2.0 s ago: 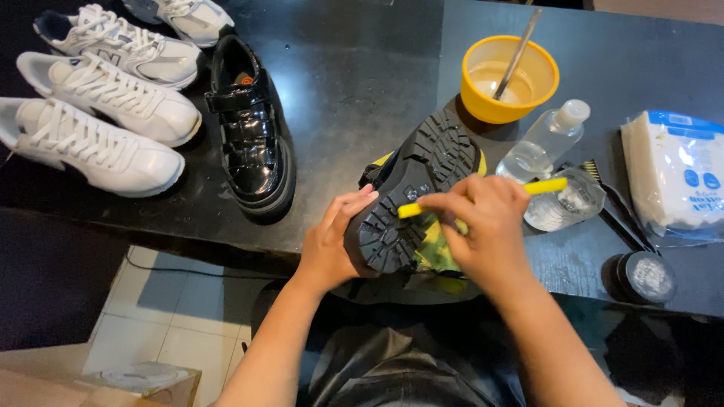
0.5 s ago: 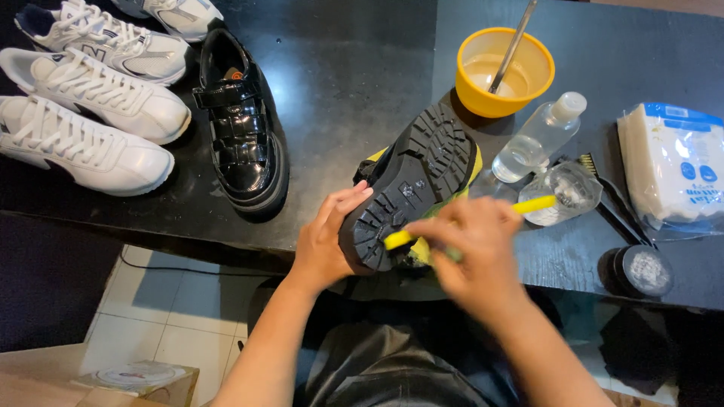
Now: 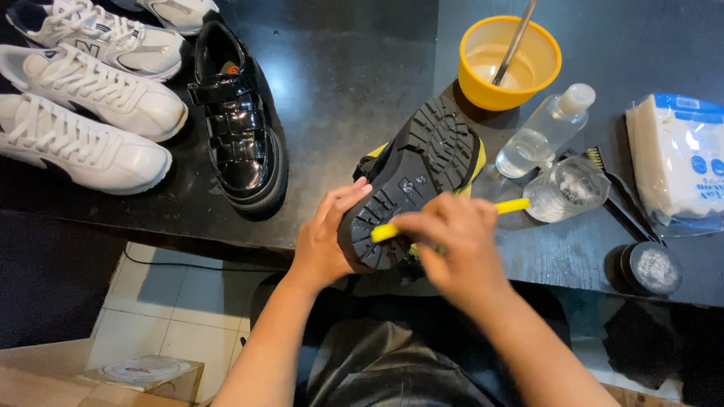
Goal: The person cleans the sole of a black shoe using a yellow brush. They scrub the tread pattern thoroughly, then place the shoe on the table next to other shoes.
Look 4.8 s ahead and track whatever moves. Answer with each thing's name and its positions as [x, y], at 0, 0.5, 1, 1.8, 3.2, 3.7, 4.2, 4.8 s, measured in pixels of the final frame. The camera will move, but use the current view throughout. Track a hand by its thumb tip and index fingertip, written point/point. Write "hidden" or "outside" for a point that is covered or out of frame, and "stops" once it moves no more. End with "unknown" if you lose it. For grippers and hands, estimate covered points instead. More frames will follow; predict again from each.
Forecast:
yellow brush: [450, 218] [445, 238] [445, 242] [491, 276] [475, 281] [467, 279] [463, 286] [489, 265]
right hand: [416, 239]/[395, 229] [415, 235]/[394, 215] [412, 247]/[392, 209] [453, 269]/[434, 244] [440, 279]/[425, 255] [442, 287]/[418, 250] [438, 290]/[411, 255] [458, 262]/[435, 247]

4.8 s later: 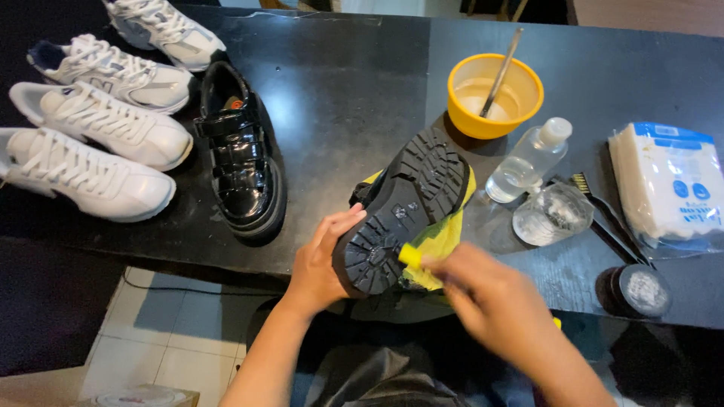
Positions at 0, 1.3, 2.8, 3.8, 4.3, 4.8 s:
yellow brush: [480, 288] [449, 236] [458, 254] [460, 259] [442, 234] [465, 261]
right hand: [450, 286]/[427, 272] [421, 230]/[406, 225] [444, 245]/[430, 225] [446, 257]/[432, 229] [435, 235]/[413, 198] [439, 261]/[421, 237]

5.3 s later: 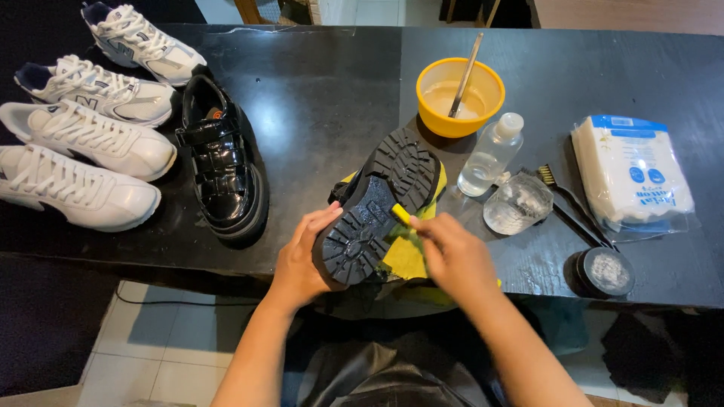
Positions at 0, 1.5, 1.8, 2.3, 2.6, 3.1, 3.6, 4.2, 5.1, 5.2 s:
yellow brush: [446, 246] [417, 240] [416, 255] [421, 259] [423, 245] [422, 237] [424, 235] [427, 232] [435, 215] [435, 223]
right hand: [425, 240]/[412, 230] [398, 227]/[384, 224] [397, 243]/[381, 242] [403, 243]/[389, 241] [408, 230]/[391, 221] [403, 222]/[387, 212] [405, 236]/[385, 220] [408, 233]/[394, 224] [413, 216]/[399, 206] [413, 222]/[398, 213]

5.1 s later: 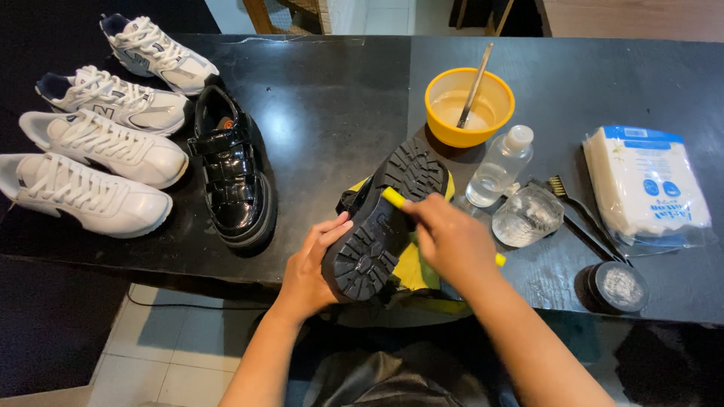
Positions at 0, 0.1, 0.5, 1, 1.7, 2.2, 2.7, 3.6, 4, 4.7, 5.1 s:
black lug-soled shoe: [386, 219] [386, 218] [372, 238] [365, 238] [363, 232] [363, 233] [360, 229] [376, 242] stops
yellow brush: [443, 227] [443, 235] [483, 250] [476, 246] [486, 246] [469, 255] [455, 259] [425, 261] [429, 302] [437, 310] [431, 287]
left hand: [368, 283]/[350, 225] [370, 283]/[350, 225] [349, 285]/[331, 236] [334, 301]/[297, 233] [332, 276]/[314, 224] [329, 277]/[313, 225] [327, 269]/[270, 196] [335, 268]/[315, 245] stops
right hand: [421, 228]/[407, 217] [421, 234]/[405, 224] [457, 237]/[449, 229] [447, 253]/[433, 236] [457, 251]/[443, 237] [438, 252]/[427, 245] [430, 264]/[415, 248] [403, 247]/[406, 241] [409, 300]/[413, 296] [411, 300]/[415, 302] [407, 275]/[413, 266]

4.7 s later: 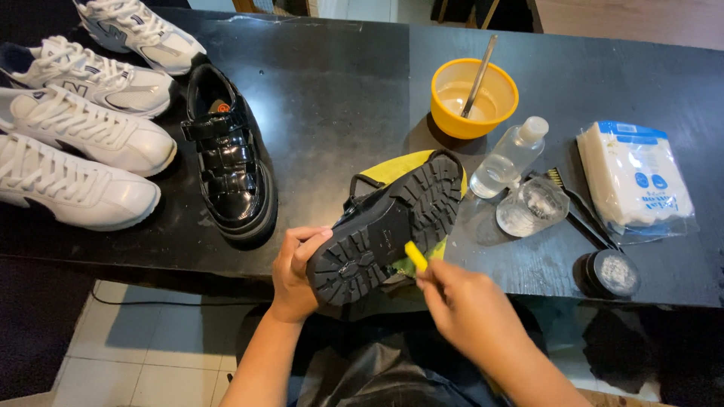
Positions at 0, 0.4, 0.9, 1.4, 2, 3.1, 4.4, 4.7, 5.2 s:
black lug-soled shoe: [386, 230] [384, 230] [394, 225] [418, 245] [371, 233] [369, 246] [378, 246] [386, 245] [386, 243]
yellow brush: [448, 298] [441, 276] [592, 238] [561, 187] [627, 226] [497, 268] [503, 264] [473, 312] [474, 334]
left hand: [337, 256]/[325, 236] [338, 258]/[325, 233] [349, 263]/[330, 235] [362, 264]/[356, 244] [317, 246]/[308, 219] [310, 262]/[294, 224] [331, 286]/[312, 227] [345, 295]/[327, 231] [339, 263]/[333, 230]
right hand: [422, 290]/[426, 292] [417, 265]/[421, 256] [560, 257]/[538, 221] [569, 207]/[543, 216] [587, 232]/[572, 221] [456, 269]/[453, 270] [464, 267]/[464, 266] [452, 293]/[456, 283] [455, 318]/[451, 311]

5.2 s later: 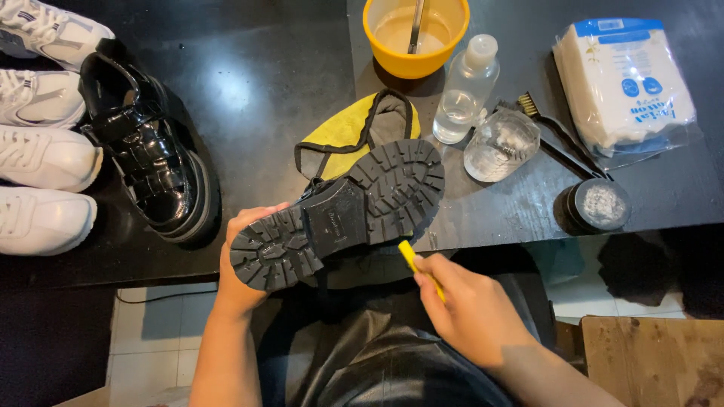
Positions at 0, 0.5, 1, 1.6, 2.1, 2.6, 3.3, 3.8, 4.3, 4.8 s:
yellow brush: [442, 297] [442, 288] [434, 291] [425, 276] [418, 278] [419, 302] [433, 246] [430, 250] [449, 247] [452, 250]
left hand: [287, 247]/[272, 214] [290, 244]/[272, 214] [297, 251]/[272, 213] [292, 245]/[273, 213] [297, 245]/[275, 209] [302, 248]/[271, 202] [300, 239]/[278, 213] [296, 241]/[276, 214] stops
right hand: [420, 283]/[417, 276] [420, 272]/[420, 266] [413, 276]/[409, 268] [401, 263]/[394, 247] [395, 270]/[388, 251] [383, 292]/[372, 272] [410, 241]/[383, 225] [407, 253]/[377, 245] [426, 244]/[400, 233] [441, 237]/[428, 223]

